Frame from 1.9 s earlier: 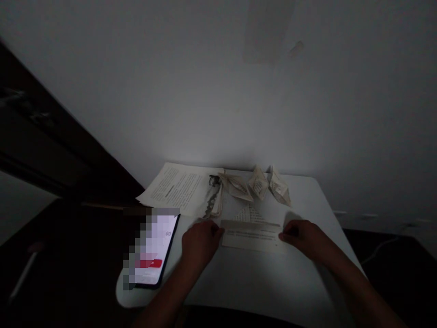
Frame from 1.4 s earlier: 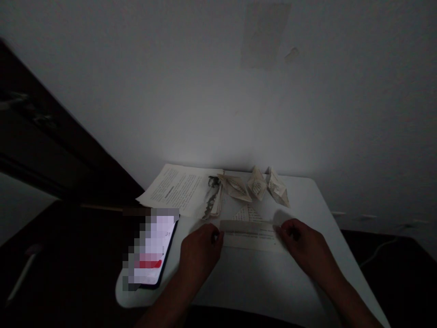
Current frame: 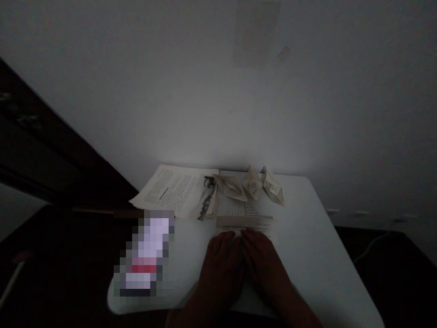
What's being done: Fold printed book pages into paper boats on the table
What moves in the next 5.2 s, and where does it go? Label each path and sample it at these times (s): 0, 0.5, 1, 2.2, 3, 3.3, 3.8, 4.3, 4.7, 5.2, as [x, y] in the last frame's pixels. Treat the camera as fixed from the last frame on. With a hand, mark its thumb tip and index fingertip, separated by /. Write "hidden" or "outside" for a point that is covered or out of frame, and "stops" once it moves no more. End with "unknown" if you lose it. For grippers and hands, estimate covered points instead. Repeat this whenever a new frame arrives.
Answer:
left hand: [240, 259]/[243, 241] [239, 261]/[243, 242] [240, 261]/[241, 242] [241, 254]/[240, 225] [246, 257]/[242, 224] [244, 261]/[244, 233] [247, 256]/[244, 231] [249, 244]/[250, 214] [251, 250]/[244, 226] [214, 235]/[214, 231]
right hand: [248, 253]/[239, 239] [248, 253]/[238, 240] [248, 254]/[240, 240] [240, 248]/[241, 224] [244, 250]/[245, 225] [244, 257]/[246, 231] [246, 244]/[249, 224] [246, 234]/[241, 214] [262, 227]/[257, 212] [264, 230]/[263, 221]

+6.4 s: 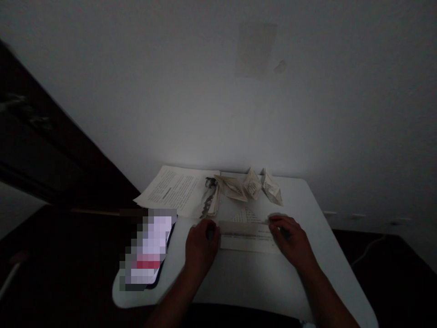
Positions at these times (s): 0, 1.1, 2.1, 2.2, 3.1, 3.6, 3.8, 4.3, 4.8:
left hand: [215, 229]/[214, 229] [217, 230]/[215, 229] [217, 230]/[213, 223] [217, 231]/[213, 223] [217, 231]/[213, 223] [218, 230]/[215, 225] [222, 231]/[217, 220] stops

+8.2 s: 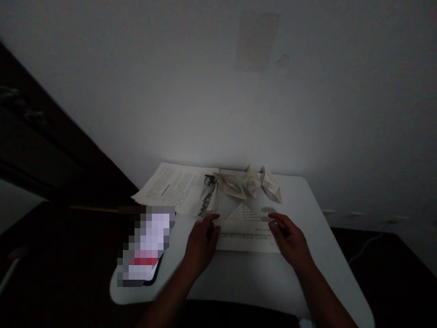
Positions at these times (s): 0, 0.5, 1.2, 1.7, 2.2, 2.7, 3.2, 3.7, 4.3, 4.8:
left hand: [217, 227]/[217, 216] [217, 227]/[217, 218] [218, 227]/[217, 218] [217, 227]/[217, 218] [218, 228]/[217, 217] [217, 227]/[217, 218] [217, 228]/[216, 218] [217, 225]/[215, 217] [218, 229]/[214, 218] [217, 227]/[216, 230]

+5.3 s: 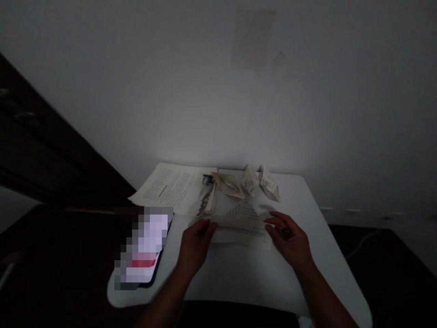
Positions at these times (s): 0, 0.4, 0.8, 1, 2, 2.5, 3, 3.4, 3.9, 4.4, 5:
partly folded printed page: [242, 225] [242, 225] [244, 220] [246, 225] [237, 225] [233, 226] stops
left hand: [214, 225]/[214, 229] [215, 224]/[215, 229] [215, 226]/[216, 227] [213, 231]/[219, 228] [222, 242]/[227, 238] [222, 245]/[224, 245] [226, 249]/[224, 249] [225, 243]/[223, 245] [226, 243]/[223, 243] [221, 241]/[215, 241] [220, 240]/[212, 241]
right hand: [268, 227]/[271, 215] [270, 226]/[273, 215] [274, 224]/[276, 217] [277, 225]/[272, 222] [244, 250]/[237, 243] [237, 250]/[236, 251] [233, 250]/[235, 253] [233, 247]/[237, 250] [235, 246]/[237, 245] [233, 245]/[231, 245] [228, 242]/[234, 245]

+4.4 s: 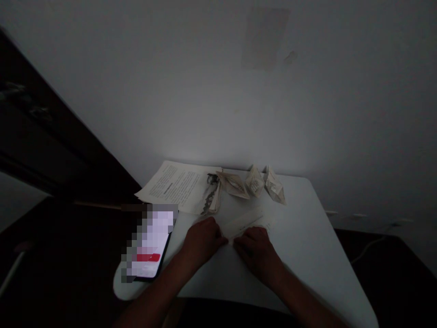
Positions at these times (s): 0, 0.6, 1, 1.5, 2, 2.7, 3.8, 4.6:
partly folded printed page: [236, 227] [235, 226] [235, 225] [235, 226] [234, 225] [233, 224] [235, 224] [259, 248]
left hand: [225, 240]/[219, 240] [224, 238]/[217, 239] [220, 235]/[214, 237] [216, 239]/[214, 240] [223, 238]/[217, 240] [223, 238]/[218, 238] [225, 230]/[220, 234] [251, 271]/[255, 259]
right hand: [238, 244]/[236, 245] [233, 241]/[238, 244] [228, 239]/[237, 243] [241, 243]/[240, 243] [233, 236]/[238, 238] [236, 238]/[239, 236] [234, 242]/[238, 240] [256, 210]/[257, 229]

